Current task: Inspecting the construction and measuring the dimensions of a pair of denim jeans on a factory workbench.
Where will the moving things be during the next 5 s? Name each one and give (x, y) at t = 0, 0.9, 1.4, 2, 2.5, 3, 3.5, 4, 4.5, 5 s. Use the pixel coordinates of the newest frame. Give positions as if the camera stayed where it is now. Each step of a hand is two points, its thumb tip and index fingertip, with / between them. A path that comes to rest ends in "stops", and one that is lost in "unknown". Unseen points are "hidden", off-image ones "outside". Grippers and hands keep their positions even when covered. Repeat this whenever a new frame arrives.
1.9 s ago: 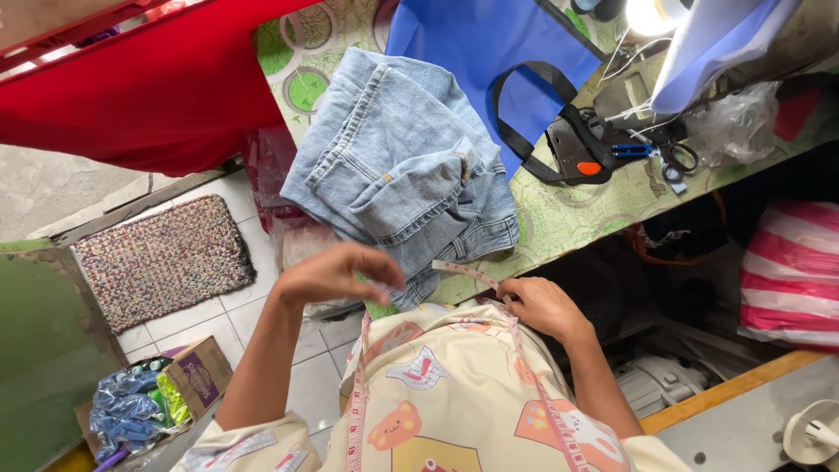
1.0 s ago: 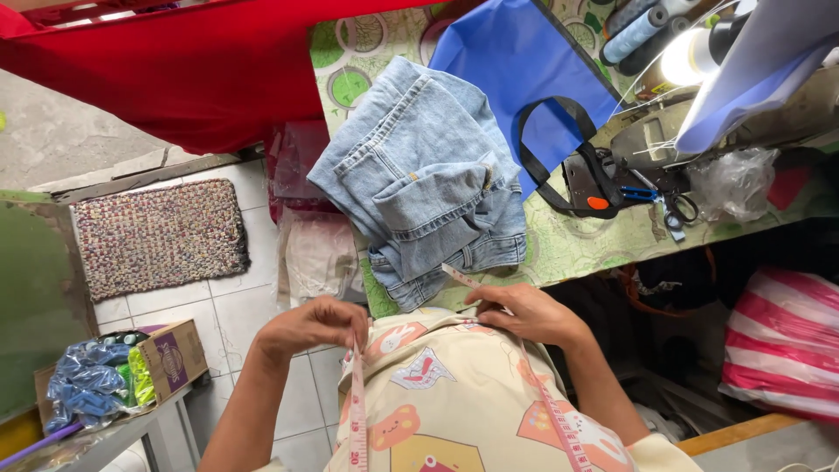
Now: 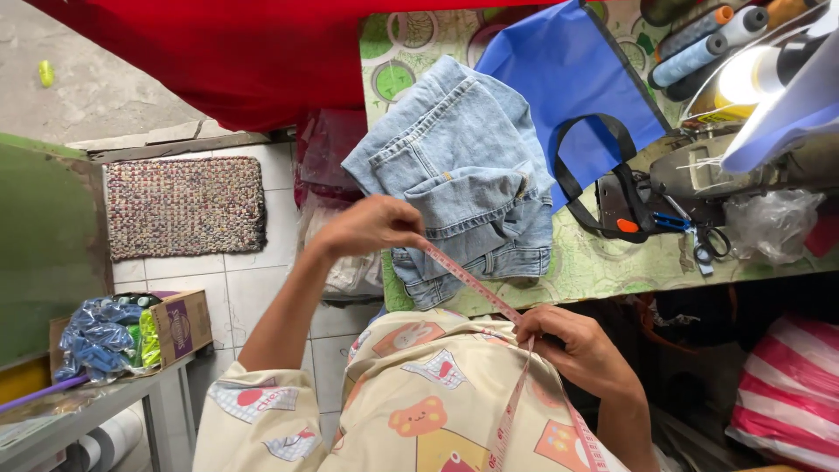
pink measuring tape: (505, 312) (447, 281) (446, 277) (432, 284) (429, 282) (429, 284) (427, 285) (427, 284) (466, 301) (462, 349)
left hand: (428, 246)/(413, 247) (463, 196)/(467, 193) (462, 179)/(470, 175) (456, 194)/(464, 165) (467, 189)/(465, 165) (464, 189)/(465, 166) (462, 192)/(466, 173) (463, 197)/(466, 176) (450, 179)/(456, 179) (466, 212)/(465, 209)
right hand: (527, 335)/(523, 345) (470, 239)/(472, 236) (478, 235)/(486, 228) (477, 241)/(467, 246) (478, 237)/(468, 242) (476, 239)/(467, 244) (474, 240)/(466, 245) (474, 241)/(466, 245) (534, 269)/(526, 269) (540, 258)/(549, 231)

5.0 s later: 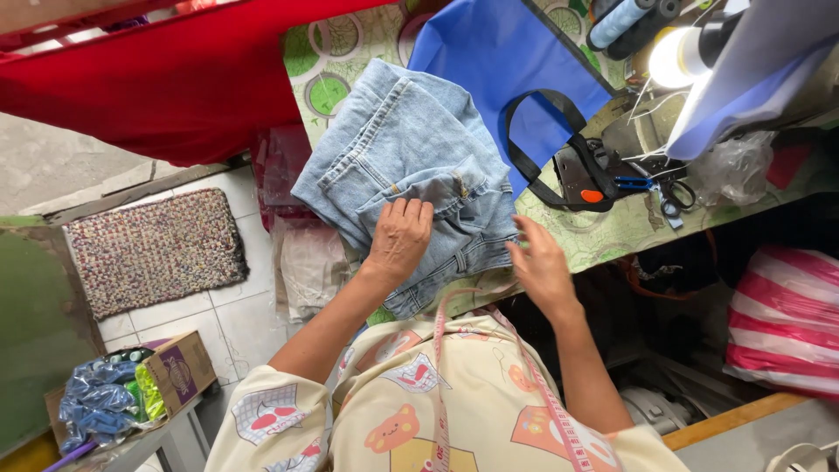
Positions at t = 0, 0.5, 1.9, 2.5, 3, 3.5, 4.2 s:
light blue denim jeans: (413, 177) (408, 188) (474, 308) (458, 293) (445, 261) (435, 243) (418, 214)
left hand: (425, 213)/(423, 210) (453, 235)/(454, 225) (406, 316)/(421, 325) (451, 337)/(451, 331) (431, 273)/(407, 293) (403, 264)/(393, 267) (464, 237)/(454, 234)
right hand: (507, 244)/(511, 216) (485, 203)/(470, 181) (580, 248)/(598, 244) (567, 236)/(572, 237) (551, 237)/(558, 239) (538, 226)/(548, 224) (542, 232)/(548, 225)

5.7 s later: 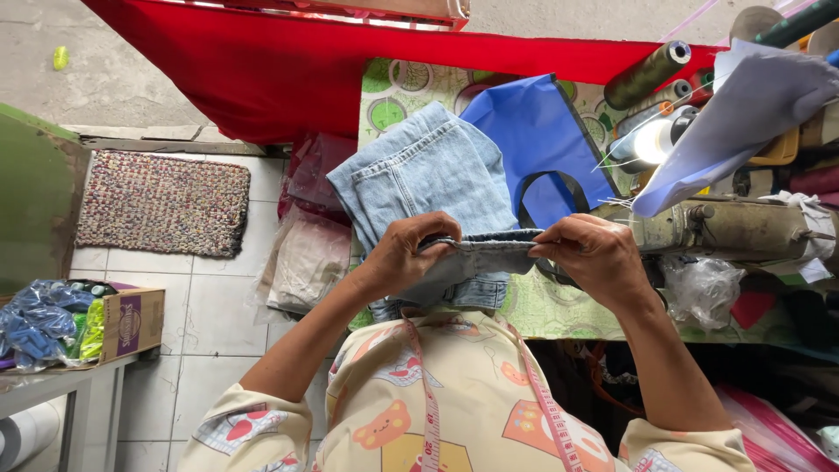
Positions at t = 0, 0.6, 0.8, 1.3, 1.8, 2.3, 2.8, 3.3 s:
light blue denim jeans: (426, 197) (425, 195) (425, 191) (424, 188) (430, 191) (425, 197) (420, 195) (441, 214)
left hand: (455, 242)/(462, 237) (463, 250)/(454, 242) (459, 248)/(448, 240) (459, 249)/(448, 247) (415, 193)/(419, 186) (412, 188)/(409, 181) (395, 178)/(388, 171) (419, 171)/(409, 167)
right hand: (531, 246)/(539, 243) (522, 259)/(532, 253) (521, 252)/(535, 246) (505, 249)/(519, 217) (462, 259)/(462, 246) (449, 266)/(445, 259) (471, 278)/(465, 274) (511, 319)/(506, 315)

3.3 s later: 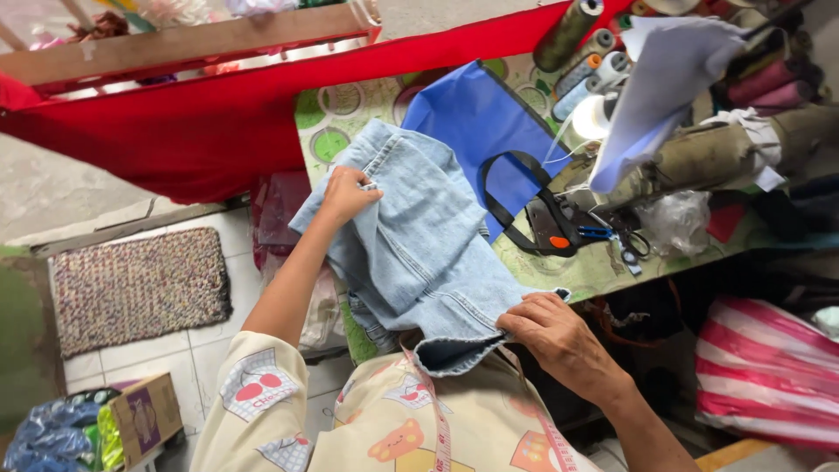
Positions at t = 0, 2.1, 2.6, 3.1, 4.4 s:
light blue denim jeans: (413, 236) outside outside outside outside
left hand: (380, 194)/(369, 192) outside unknown

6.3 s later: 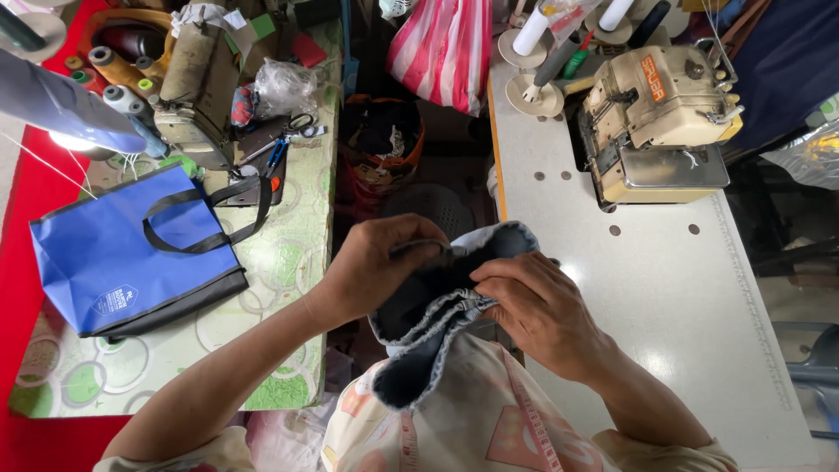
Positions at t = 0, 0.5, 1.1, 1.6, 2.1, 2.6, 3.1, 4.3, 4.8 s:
light blue denim jeans: (439, 302) (441, 305) (457, 267) (481, 270) (492, 264) (492, 271) (462, 268) (499, 276) (504, 278)
left hand: (437, 250)/(450, 245) (444, 263)/(457, 255) (381, 238)/(395, 247) (431, 287)/(428, 299) (433, 339)/(459, 316) (440, 290)/(427, 306) (408, 253)/(396, 256) (424, 247)/(432, 229) (404, 256)/(410, 239)
right hand: (475, 301)/(476, 288) (470, 284)/(479, 270) (509, 238)/(518, 225) (519, 236)/(531, 222) (523, 222)/(535, 206) (532, 228)/(540, 217) (521, 231)/(531, 217) (583, 265)/(606, 256) (595, 266)/(609, 245)

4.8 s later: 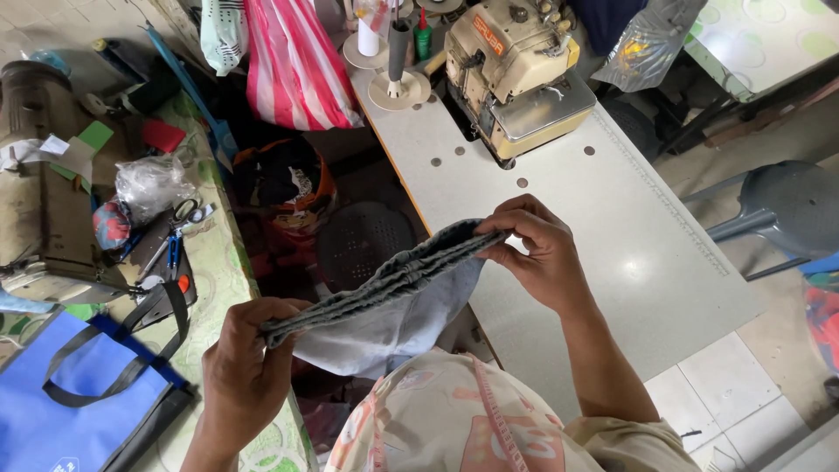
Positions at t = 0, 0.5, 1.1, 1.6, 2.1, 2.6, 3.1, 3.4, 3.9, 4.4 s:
light blue denim jeans: (393, 304) (402, 307) (411, 365) (391, 351) (371, 348) (352, 336) (327, 295) (338, 266) (370, 269) (359, 315)
left hand: (288, 329)/(283, 312) (297, 360)/(298, 340) (383, 447)/(397, 426) (293, 456)/(304, 429) (264, 392)/(247, 382) (250, 350)/(238, 326) (204, 280)/(212, 253) (244, 233)/(226, 211) (318, 222)/(315, 199) (341, 254)/(349, 233)
right hand: (478, 251)/(479, 228) (483, 250)/(485, 236) (389, 301)/(379, 304) (450, 262)/(448, 247) (474, 274)/(487, 252) (460, 254)/(458, 243) (463, 180)/(463, 166) (475, 152)/(473, 142) (506, 138)/(495, 116) (361, 258)/(349, 219)

